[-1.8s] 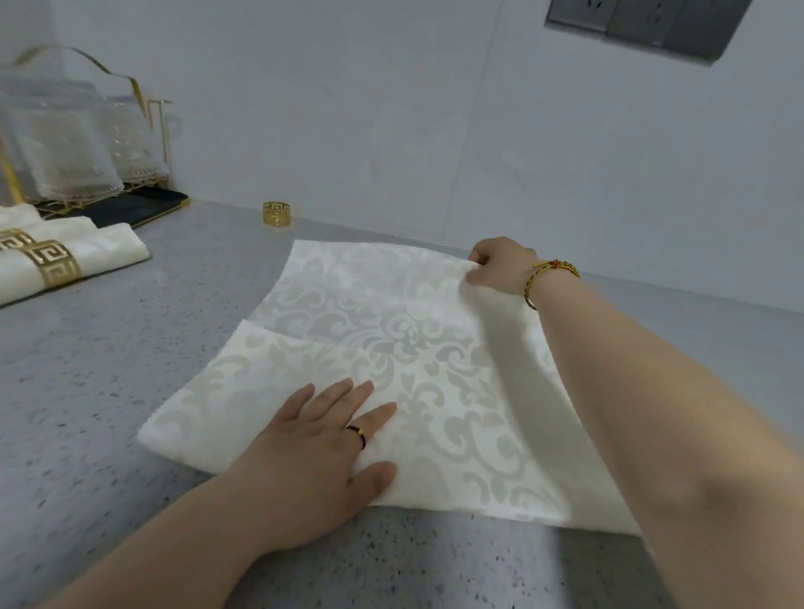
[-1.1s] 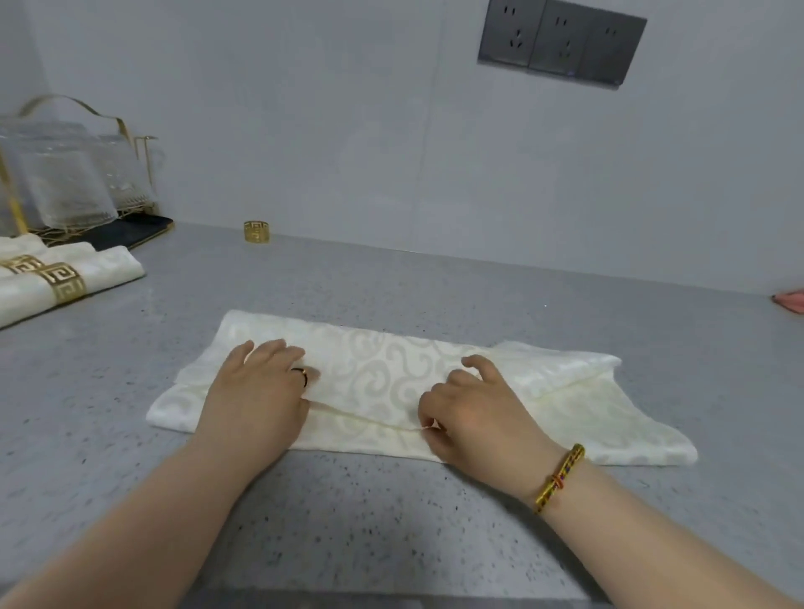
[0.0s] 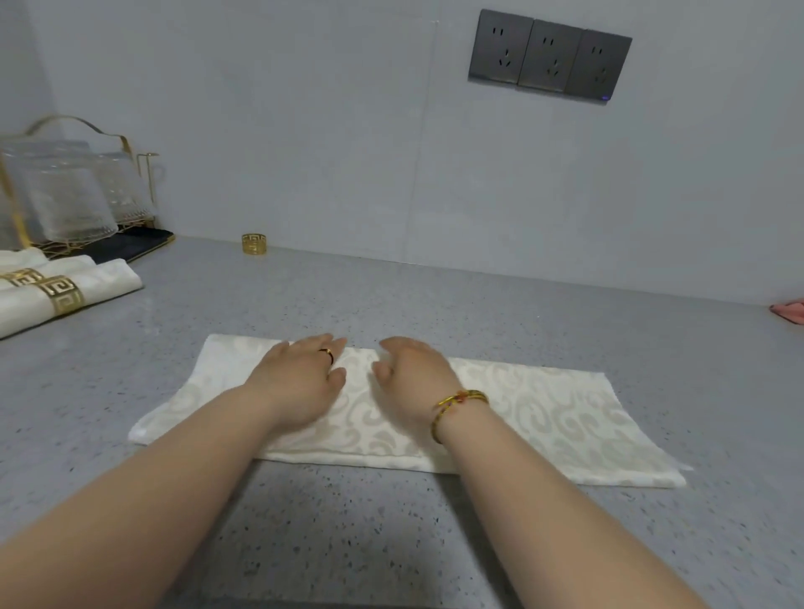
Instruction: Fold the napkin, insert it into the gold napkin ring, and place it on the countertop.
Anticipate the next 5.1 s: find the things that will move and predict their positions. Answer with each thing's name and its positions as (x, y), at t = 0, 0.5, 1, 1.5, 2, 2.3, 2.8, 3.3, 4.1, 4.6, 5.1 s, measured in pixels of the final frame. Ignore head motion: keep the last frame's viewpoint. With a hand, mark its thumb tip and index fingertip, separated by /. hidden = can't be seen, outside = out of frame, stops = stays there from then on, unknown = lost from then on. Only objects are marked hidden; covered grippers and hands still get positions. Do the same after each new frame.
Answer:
cream patterned cloth napkin: (402, 407) (406, 417) (406, 417) (357, 405) (362, 406) (360, 403) (358, 412) (340, 408) (454, 414) (470, 420) (464, 418)
left hand: (344, 357)/(348, 322) (332, 372)/(333, 340) (257, 372)/(257, 339) (260, 481)/(310, 378) (187, 347)/(170, 342) (172, 334)/(174, 344) (56, 425)/(58, 423) (332, 250)/(321, 247) (434, 436)/(416, 379) (436, 463)/(443, 385) (465, 488)/(462, 422)
right hand: (374, 356)/(381, 338) (331, 404)/(353, 363) (280, 436)/(277, 432) (280, 437)/(273, 435) (278, 432)/(275, 442) (296, 409)/(280, 368) (284, 435)/(282, 371) (341, 297)/(332, 300) (510, 382)/(535, 391) (554, 401)/(561, 411) (545, 406)/(546, 377)

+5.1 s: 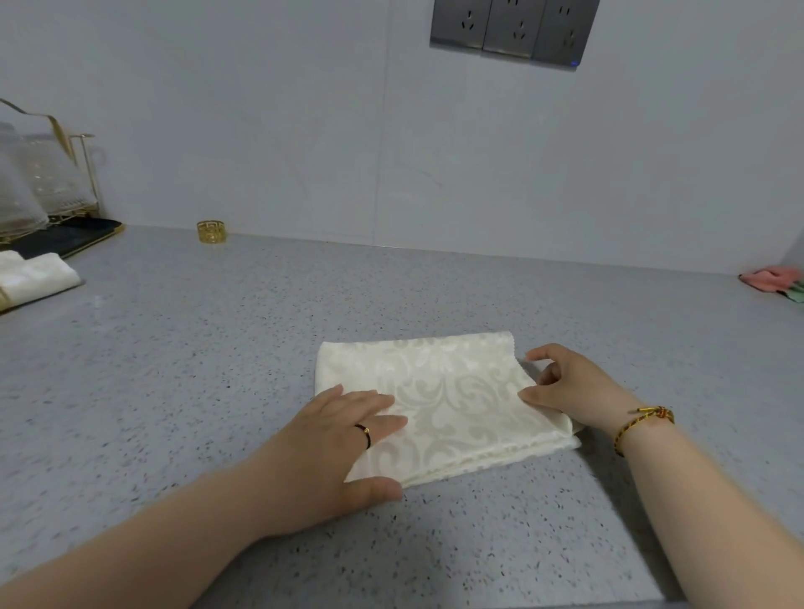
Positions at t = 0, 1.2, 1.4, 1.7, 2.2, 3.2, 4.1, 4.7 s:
cream patterned cloth napkin: (433, 404) (374, 370) (364, 363) (347, 349) (355, 355) (357, 368) (359, 359) (359, 359)
left hand: (418, 485)/(425, 411) (357, 460)/(339, 487) (320, 417)/(337, 417) (292, 382)/(305, 411) (338, 433)/(330, 393) (297, 410)/(293, 437) (294, 356)/(300, 360) (300, 406)/(326, 358)
right hand: (513, 389)/(515, 358) (429, 456)/(407, 424) (419, 442)/(410, 420) (399, 423)/(392, 400) (418, 386)/(417, 387) (421, 421)/(420, 416) (422, 360)/(425, 365) (417, 394)/(408, 368)

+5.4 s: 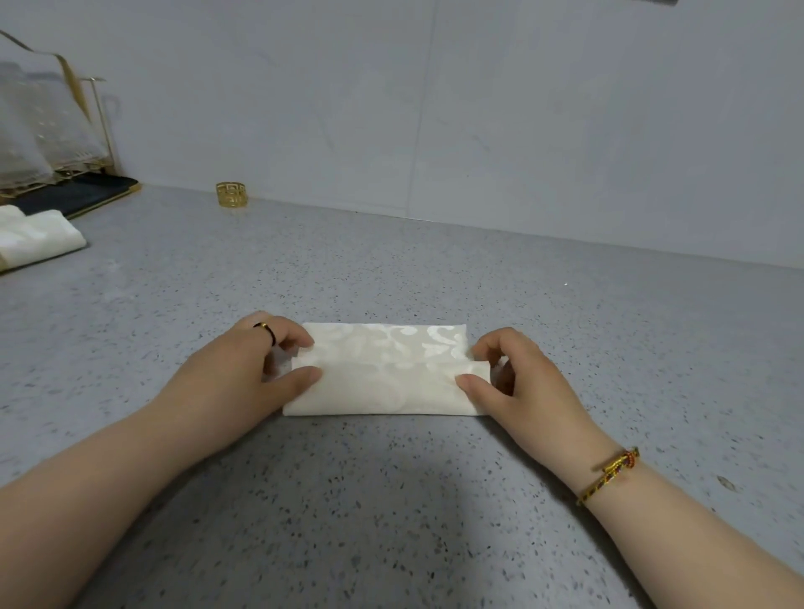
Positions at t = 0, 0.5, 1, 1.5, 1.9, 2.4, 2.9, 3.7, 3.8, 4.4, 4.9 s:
cream patterned cloth napkin: (386, 372) (385, 370) (387, 398) (377, 386) (361, 407) (346, 410) (342, 401) (177, 353) (124, 341) (72, 320) (90, 332)
left hand: (324, 358)/(319, 345) (316, 432)/(353, 343) (316, 374)/(327, 377) (309, 342)/(316, 342) (379, 436)/(383, 394) (398, 466)/(415, 354) (438, 420)/(417, 406) (280, 343)/(288, 320) (229, 326)/(236, 305) (158, 281)/(187, 255) (185, 274)/(190, 246)
right hand: (453, 371)/(467, 359) (454, 402)/(438, 362) (450, 376)/(460, 383) (439, 400)/(429, 371) (422, 429)/(403, 387) (425, 428)/(429, 432) (425, 400)/(426, 402) (425, 404)/(414, 412) (416, 411)/(397, 422) (247, 230)/(257, 224) (233, 193)/(236, 188)

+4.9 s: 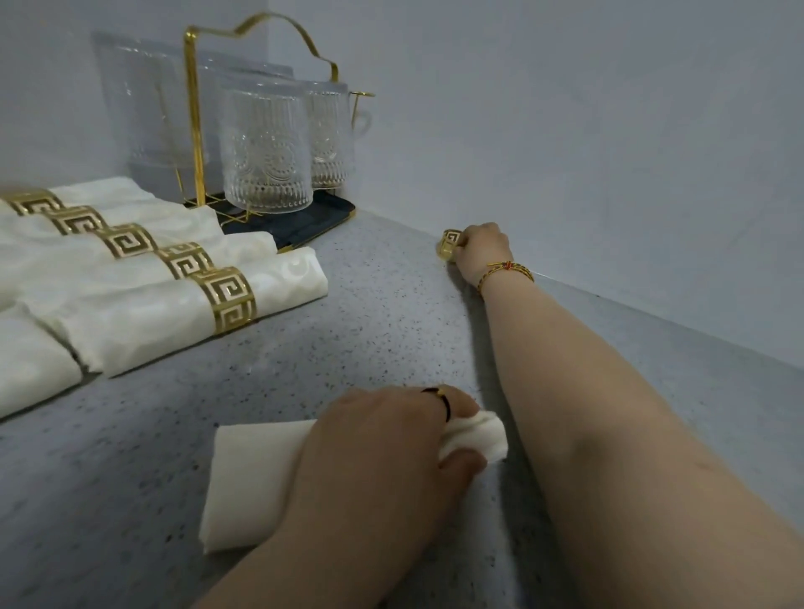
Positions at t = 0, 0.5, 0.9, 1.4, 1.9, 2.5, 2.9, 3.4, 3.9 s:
cream patterned cloth napkin: (352, 467) (373, 471) outside outside outside outside outside outside outside
gold napkin ring: (451, 245) (582, 359) outside outside outside outside outside outside outside
left hand: (505, 419)/(496, 359) (531, 441)/(518, 393) (760, 577)/(793, 550) outside outside outside outside outside outside
right hand: (466, 247)/(464, 239) (582, 360)/(595, 386) unknown

